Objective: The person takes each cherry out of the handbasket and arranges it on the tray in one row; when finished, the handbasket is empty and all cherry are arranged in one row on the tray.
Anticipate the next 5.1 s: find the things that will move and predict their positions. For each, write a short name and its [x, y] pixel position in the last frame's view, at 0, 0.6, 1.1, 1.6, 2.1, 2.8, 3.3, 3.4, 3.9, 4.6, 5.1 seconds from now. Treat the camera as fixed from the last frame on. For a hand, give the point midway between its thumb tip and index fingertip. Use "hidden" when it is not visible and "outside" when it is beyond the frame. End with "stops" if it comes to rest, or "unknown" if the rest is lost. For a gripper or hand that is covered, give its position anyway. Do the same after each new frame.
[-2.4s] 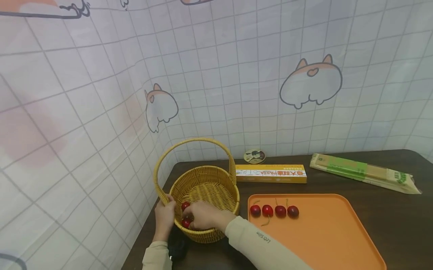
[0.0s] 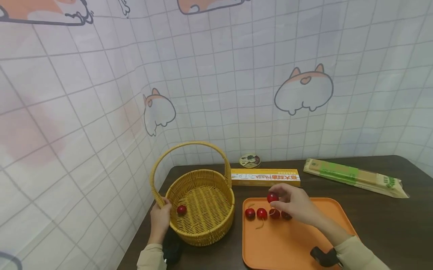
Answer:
red cherry: [273, 198] [304, 204] [302, 210] [300, 214] [298, 215] [298, 216] stops
right hand: [267, 195] [297, 201] [296, 207] [294, 209] [292, 209] [292, 209] [293, 205] [293, 202] [268, 196] [209, 186] [196, 178]

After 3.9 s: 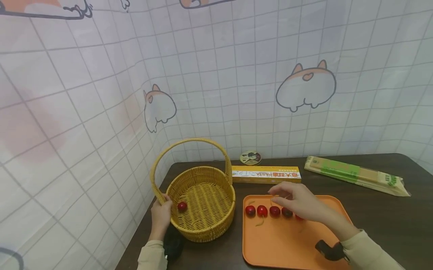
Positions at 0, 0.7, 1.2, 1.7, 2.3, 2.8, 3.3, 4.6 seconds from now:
red cherry: [182, 206] [182, 206] [182, 206] [182, 206] [182, 206] [185, 206] [190, 206] [223, 198]
right hand: [268, 194] [209, 182] [197, 174] [191, 181] [185, 199] [184, 205] [189, 207] [219, 197]

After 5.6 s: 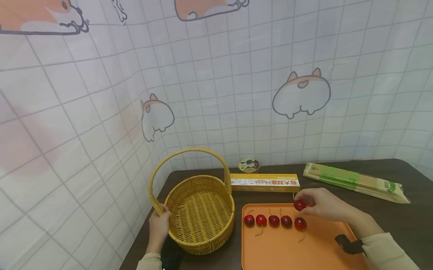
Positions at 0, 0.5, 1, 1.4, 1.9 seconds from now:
red cherry: [300, 204] [315, 212] [314, 221] stops
right hand: [293, 203] [307, 212] [308, 219] stops

